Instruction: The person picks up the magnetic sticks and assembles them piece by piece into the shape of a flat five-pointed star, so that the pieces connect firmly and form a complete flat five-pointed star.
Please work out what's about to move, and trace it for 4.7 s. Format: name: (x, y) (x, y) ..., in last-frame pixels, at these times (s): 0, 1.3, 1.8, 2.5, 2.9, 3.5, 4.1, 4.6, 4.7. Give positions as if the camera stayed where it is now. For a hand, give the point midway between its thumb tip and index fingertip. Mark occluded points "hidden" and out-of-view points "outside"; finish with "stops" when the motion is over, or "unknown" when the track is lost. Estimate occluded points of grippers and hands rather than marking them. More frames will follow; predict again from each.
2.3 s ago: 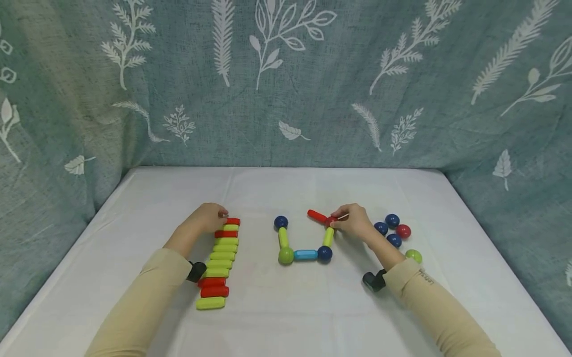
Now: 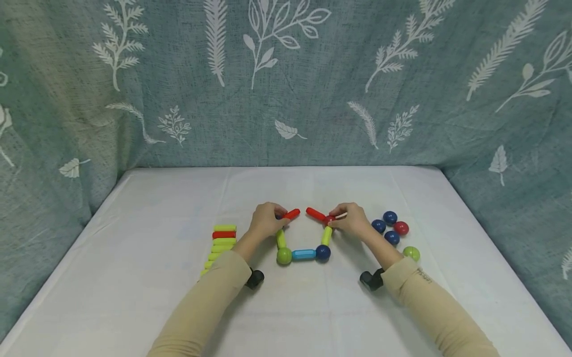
dark blue magnetic ball: (390, 217) (389, 218) (373, 200) (306, 203) (301, 204) (300, 204) (301, 206) (294, 208) (291, 209)
left hand: (278, 215) (272, 216) (270, 217) (270, 217) (269, 217) (269, 217) (270, 217) (268, 224) (268, 226)
right hand: (317, 219) (374, 212) (358, 197) (295, 200) (292, 202) (310, 219) (313, 217) stops

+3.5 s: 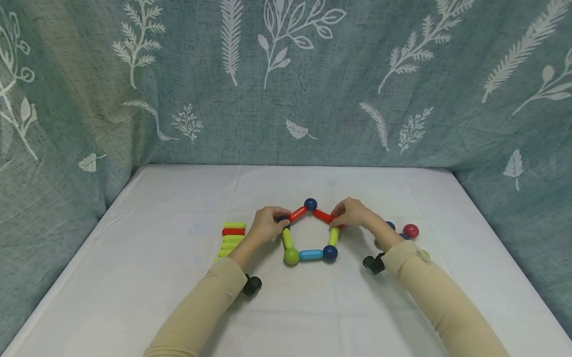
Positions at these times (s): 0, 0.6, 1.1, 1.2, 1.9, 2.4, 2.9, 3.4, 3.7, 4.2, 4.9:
red magnetic stick: (298, 213) (298, 214) (293, 218) (292, 220) (290, 227) (288, 227) (287, 230) stops
dark blue magnetic ball: (310, 204) (311, 206) (303, 207) (301, 209) (297, 214) (294, 213) (292, 216) (293, 220) stops
lime green magnetic stick: (235, 225) (235, 225) (235, 225) (235, 225) (235, 225) (235, 225) (235, 225) (235, 225) (237, 224) (248, 210) (301, 207)
left hand: (279, 216) (279, 216) (277, 223) (277, 225) (278, 235) (277, 237) (277, 240) (231, 219) (223, 222) (235, 209) (285, 209)

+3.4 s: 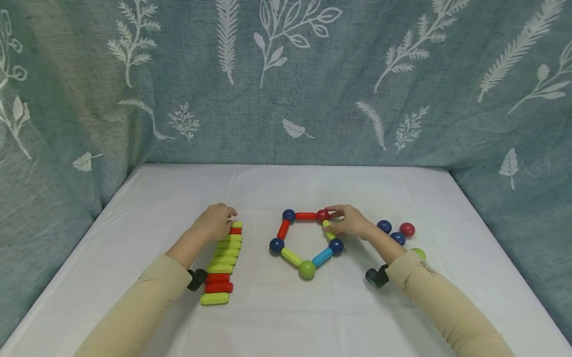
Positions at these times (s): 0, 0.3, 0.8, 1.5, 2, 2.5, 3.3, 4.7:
red magnetic stick: (283, 229) (283, 229) (283, 229) (283, 229) (283, 229) (283, 229) (284, 245) (298, 257)
dark blue magnetic ball: (289, 215) (289, 215) (289, 215) (289, 215) (289, 215) (289, 215) (282, 228) (282, 246)
lime green magnetic stick: (235, 224) (233, 223) (245, 209) (298, 206) (299, 207) (299, 208) (284, 213) hidden
left hand: (227, 219) (219, 221) (232, 208) (282, 209) (284, 210) (284, 208) (275, 227) (267, 233)
right hand: (314, 217) (315, 219) (315, 220) (314, 221) (315, 221) (317, 225) (323, 228) (316, 212)

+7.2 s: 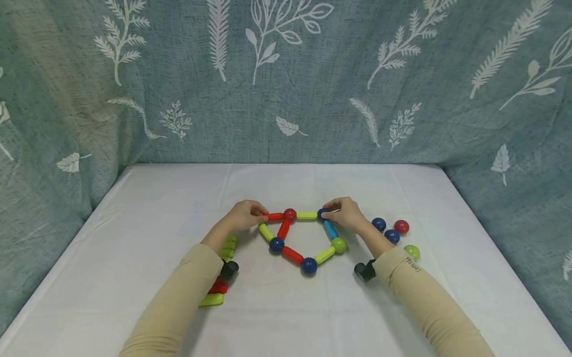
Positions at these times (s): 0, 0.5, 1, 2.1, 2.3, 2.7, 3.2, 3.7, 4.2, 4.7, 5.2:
red magnetic stick: (292, 255) (293, 256) (286, 252) (279, 235) stops
dark blue magnetic ball: (276, 244) (276, 246) (273, 237) (287, 220) stops
lime green magnetic stick: (265, 232) (268, 234) (267, 222) (296, 208) stops
red magnetic stick: (274, 216) (274, 217) (278, 211) (313, 209) stops
red magnetic ball: (401, 227) (401, 227) (401, 227) (401, 227) (401, 227) (401, 227) (400, 227) (393, 211) (335, 192) (307, 193) (305, 198)
left hand: (257, 215) (262, 239) (264, 235) (278, 216) stops
right hand: (311, 210) (310, 210) (313, 215) (324, 248) (337, 229) (381, 210) (384, 222) (376, 208) (321, 190) (296, 192) (292, 197)

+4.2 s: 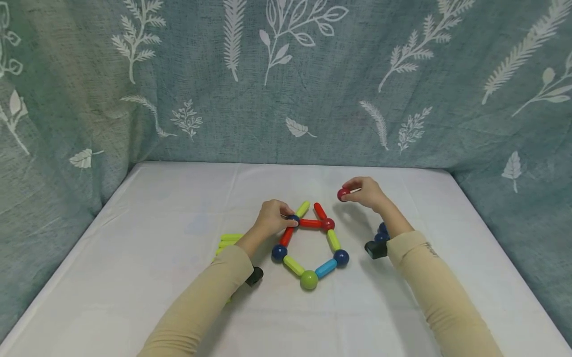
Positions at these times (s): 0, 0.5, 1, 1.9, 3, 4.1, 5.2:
red magnetic stick: (287, 236) (287, 236) (287, 236) (287, 236) (285, 249) (297, 256) (297, 257)
dark blue magnetic ball: (294, 221) (294, 221) (294, 221) (294, 221) (284, 232) (284, 244) (283, 245)
lime green magnetic stick: (303, 209) (303, 209) (303, 210) (303, 209) (284, 216) hidden (273, 231)
red magnetic stick: (320, 211) (320, 211) (319, 212) (319, 211) (298, 211) (282, 217) (283, 218)
red magnetic ball: (343, 194) (315, 195) (313, 199) (312, 199) (285, 204) (265, 217) (265, 220)
left hand: (285, 218) (285, 218) (285, 217) (285, 217) (274, 232) (273, 244) (222, 234)
right hand: (329, 192) (303, 193) (299, 198) (317, 220) (327, 232) (322, 213) (322, 213)

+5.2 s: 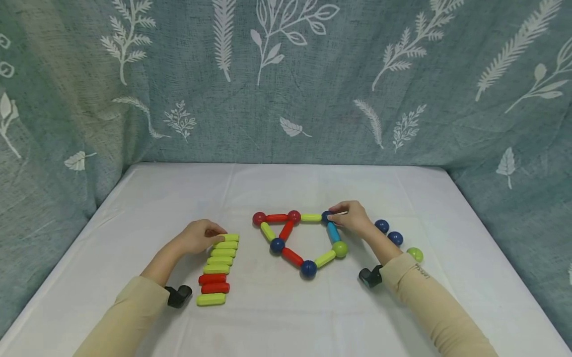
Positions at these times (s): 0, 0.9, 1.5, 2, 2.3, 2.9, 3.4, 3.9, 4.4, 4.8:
red magnetic stick: (292, 257) (292, 257) (292, 257) (292, 257) (292, 257) (293, 258) (297, 259) (319, 260) (328, 256) (329, 255)
dark blue magnetic ball: (277, 246) (277, 246) (277, 246) (277, 246) (277, 246) (278, 247) (280, 251) (299, 264) (312, 266) (314, 267)
lime green magnetic stick: (267, 231) (267, 231) (267, 231) (267, 231) (267, 231) (268, 233) (267, 238) (281, 263) (295, 271) (296, 272)
red magnetic stick: (277, 218) (277, 218) (277, 218) (277, 218) (277, 218) (277, 219) (274, 223) (273, 246) (280, 257) (280, 258)
red magnetic ball: (259, 219) (259, 219) (259, 219) (259, 219) (259, 219) (259, 221) (255, 228) (259, 263) (273, 280) (275, 281)
lime green magnetic stick: (228, 237) (290, 199) (301, 203) (301, 205) (301, 205) (301, 205) (295, 206) (277, 217) (272, 229) (272, 230)
left hand: (216, 235) (276, 200) (288, 205) (272, 204) (255, 215) (255, 216) (252, 223) (255, 254) (270, 271) (265, 270)
right hand: (317, 213) (317, 213) (317, 213) (317, 214) (317, 214) (322, 234) (327, 238) (325, 219) (317, 210) (318, 210)

